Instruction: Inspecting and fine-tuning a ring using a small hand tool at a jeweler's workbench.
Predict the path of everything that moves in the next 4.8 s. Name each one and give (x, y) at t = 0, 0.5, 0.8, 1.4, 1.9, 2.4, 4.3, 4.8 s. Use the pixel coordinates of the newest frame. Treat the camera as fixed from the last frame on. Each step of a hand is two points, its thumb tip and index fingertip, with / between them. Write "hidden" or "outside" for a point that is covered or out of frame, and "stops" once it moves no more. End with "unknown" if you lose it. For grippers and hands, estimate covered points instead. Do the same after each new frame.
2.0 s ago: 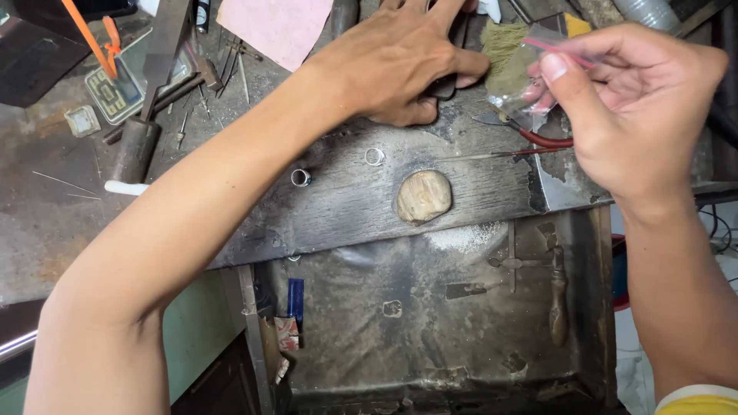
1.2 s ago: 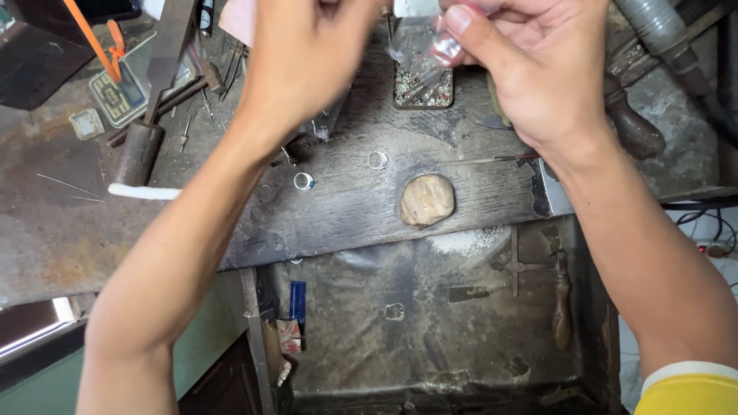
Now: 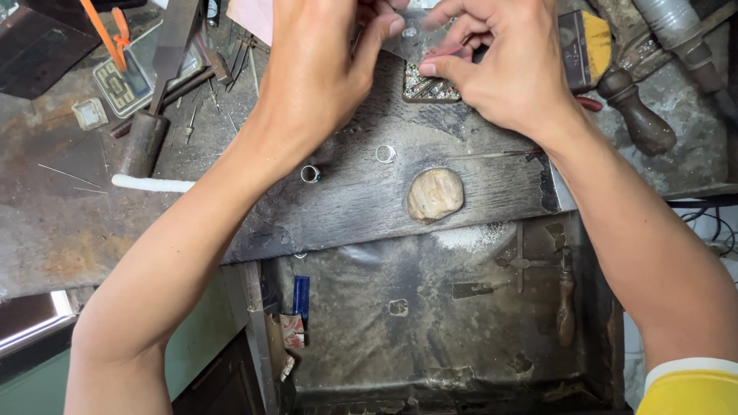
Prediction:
small clear zip bag with red seal: (417, 37) (409, 37) (407, 38) (405, 42) (414, 62) (339, 145) (340, 178) (340, 178)
left hand: (391, 17)/(383, 17) (392, 24)/(387, 15) (387, 26)/(379, 20) (382, 29)/(374, 30) (352, 43)/(341, 19) (240, 131)/(223, 109) unknown
right hand: (415, 62)/(427, 30) (439, 42)/(428, 38) (436, 54)/(422, 32) (432, 42)/(433, 32) (416, 69)/(411, 19) (374, 147)/(349, 113) (407, 154)/(392, 136) (417, 155)/(405, 136)

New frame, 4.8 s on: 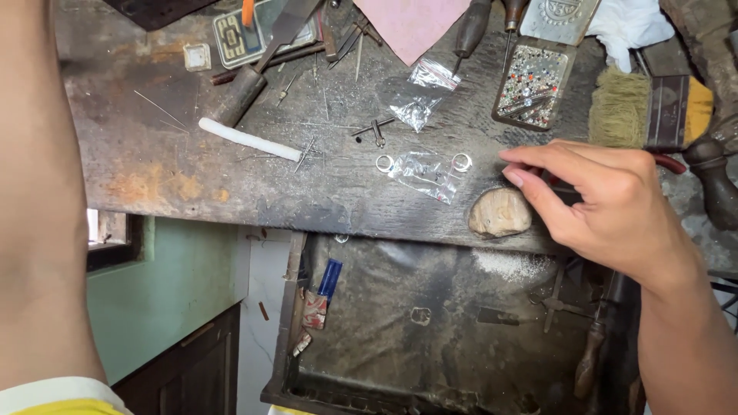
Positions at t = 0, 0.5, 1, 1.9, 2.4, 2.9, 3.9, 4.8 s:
small clear zip bag with red seal: hidden hidden hidden (481, 170) (465, 166) (452, 144) (281, 71) (300, 80)
wide patterned silver ring: hidden hidden hidden (466, 184) (448, 181) (445, 157) (484, 159) (471, 170)
wide patterned silver ring: hidden hidden hidden (465, 162) (462, 157) (479, 147) (503, 175) (506, 175)
right hand: (511, 176)/(505, 155) (529, 203)/(528, 193) (525, 242)/(525, 235) (517, 162)/(525, 150) (503, 149)/(503, 134) (509, 134)/(477, 117) (517, 157)/(473, 131) (494, 196)/(499, 155)

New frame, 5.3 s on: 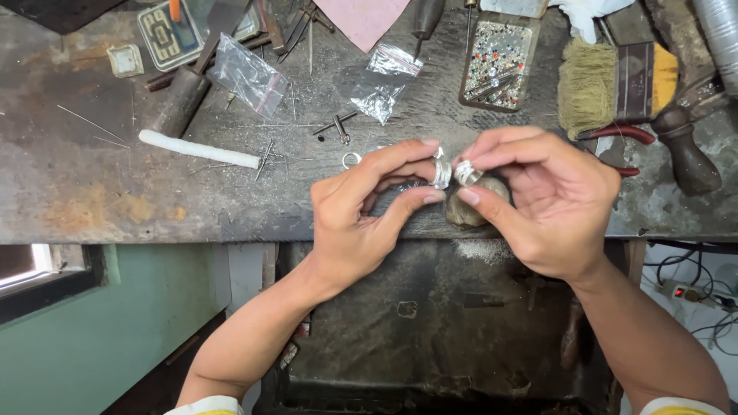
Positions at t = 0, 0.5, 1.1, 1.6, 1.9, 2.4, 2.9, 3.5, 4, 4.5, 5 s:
wide patterned silver ring: (442, 173) (443, 177) (440, 164) (441, 166) (438, 171) (357, 153) (322, 159) (368, 178) (381, 197) (412, 225) (426, 231)
wide patterned silver ring: (467, 173) (457, 179) (455, 164) (456, 165) (455, 171) (372, 151) (334, 156) (381, 177) (394, 195) (426, 225) (439, 231)
silver ring with blue stone: (352, 160) (352, 160) (352, 160) (352, 160) (352, 160) (353, 157) (354, 154) (393, 176) (404, 193) (437, 225) (451, 231)
left hand: (438, 190)/(427, 147) (435, 191)/(424, 151) (430, 189)/(426, 148) (419, 185)/(430, 142) (406, 182)/(425, 129) (321, 159)/(337, 114) (293, 168)/(306, 131) (335, 179)/(355, 149) (343, 196)/(370, 163) (377, 224)/(405, 189) (394, 231)/(418, 191)
right hand: (456, 191)/(476, 160) (451, 184)/(465, 169) (452, 177)/(469, 141) (444, 178)/(465, 147) (440, 180)/(471, 134) (407, 181)/(401, 147) (357, 168)/(356, 146) (386, 189)/(385, 159) (396, 200)/(396, 178) (421, 240)/(429, 206) (431, 248)/(445, 212)

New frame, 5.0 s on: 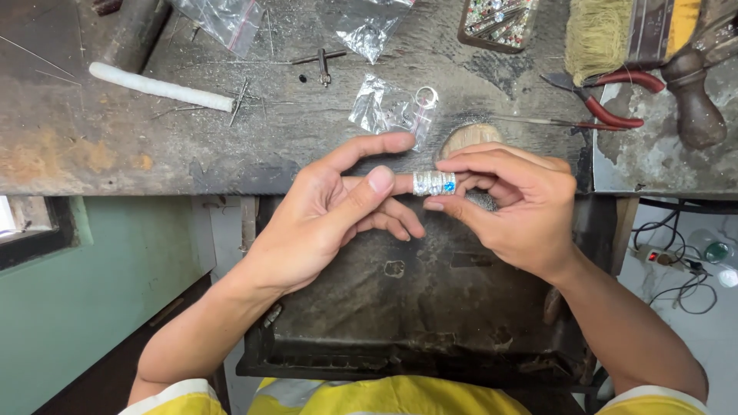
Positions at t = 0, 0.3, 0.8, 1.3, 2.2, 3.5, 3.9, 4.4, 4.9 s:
small clear zip bag with red seal: (391, 111) (391, 111) (391, 111) (391, 111) (413, 106) (409, 138) (409, 135) (427, 137) (433, 123)
wide patterned silver ring: (421, 183) (421, 186) (420, 193) (443, 191) (465, 105) (457, 114) (443, 119) (447, 110) (453, 107)
wide patterned silver ring: (436, 183) (436, 186) (433, 193) (460, 195) (484, 105) (477, 113) (463, 120) (469, 114) (475, 110)
silver ring with blue stone: (449, 183) (450, 186) (452, 193) (466, 167) (499, 107) (493, 111) (473, 124) (481, 120) (487, 117)
left hand: (386, 180)/(414, 141) (390, 181)/(416, 141) (387, 185)/(415, 149) (371, 184)/(385, 133) (436, 120)/(426, 78) (431, 127)/(404, 96) (406, 117)/(408, 104) (456, 171)/(427, 120) (443, 152)/(432, 120)
right hand: (425, 204)/(441, 165) (424, 205)/(439, 170) (419, 213)/(431, 174) (426, 205)/(433, 171) (447, 129)/(455, 80) (440, 141)/(438, 103) (425, 142)/(431, 105) (437, 126)/(437, 94) (449, 120)/(445, 90)

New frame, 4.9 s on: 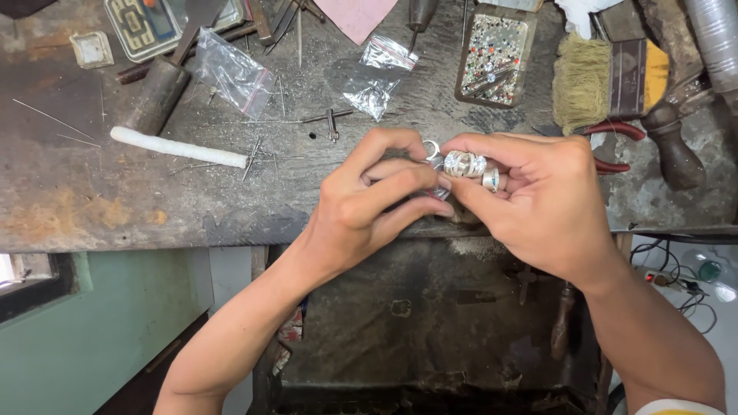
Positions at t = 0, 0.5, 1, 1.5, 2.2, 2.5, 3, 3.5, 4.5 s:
small clear zip bag with red seal: (438, 179) (438, 178) (429, 177) (432, 181) (439, 186) (441, 187) (455, 166) (455, 178) (451, 176)
wide patterned silver ring: (455, 163) (458, 160) (456, 164) (449, 166) (458, 161) (457, 157) (474, 162) (483, 156) (483, 161)
wide patterned silver ring: (476, 166) (478, 161) (477, 167) (469, 169) (477, 162) (478, 158) (494, 165) (504, 159) (501, 166)
silver ring with blue stone: (491, 180) (492, 176) (489, 182) (482, 185) (491, 176) (491, 172) (506, 181) (514, 175) (522, 186)
left hand: (450, 207)/(439, 178) (449, 201)/(437, 186) (444, 200)/(434, 187) (409, 178)/(430, 183) (432, 189)/(431, 181) (440, 187)/(437, 178) (469, 197)/(447, 182) (475, 209)/(432, 192) (469, 192)/(463, 157)
right hand: (453, 174)/(448, 148) (448, 175)/(448, 143) (451, 174)/(449, 151) (445, 178)/(444, 152) (448, 179)/(445, 158) (449, 173)/(445, 148) (465, 175)/(467, 150) (468, 173)/(473, 144) (468, 176)/(475, 153)

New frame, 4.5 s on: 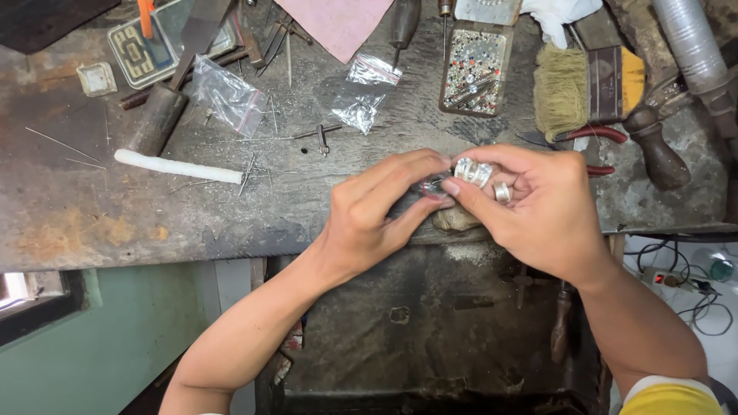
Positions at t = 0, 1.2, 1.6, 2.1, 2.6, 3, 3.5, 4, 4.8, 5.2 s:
small clear zip bag with red seal: (434, 186) (415, 178) (421, 177) (418, 175) (415, 177) (412, 177) (417, 170) (416, 168) (410, 188) (346, 138)
wide patterned silver ring: (465, 169) (434, 176) (426, 178) (421, 175) hidden hidden hidden hidden hidden hidden
silver ring with blue stone: (503, 193) hidden hidden (498, 161) (436, 168) (424, 173) hidden hidden hidden hidden
left hand: (451, 201)/(442, 167) (441, 192)/(424, 138) (447, 195)/(424, 135) (446, 194)/(416, 128) (445, 194)/(420, 130) (444, 192)/(416, 130) (428, 189)/(406, 116) (419, 177)/(401, 130) (416, 183)/(381, 161) (338, 115)/(309, 112)
right hand: (451, 185)/(457, 162) (438, 193)/(439, 149) (453, 177)/(441, 144) (460, 170)/(452, 153) (441, 168)/(442, 167) (437, 171)/(437, 169) (448, 162)/(442, 164) (433, 168)/(440, 147) (418, 180)/(433, 167) (482, 137)/(485, 114)

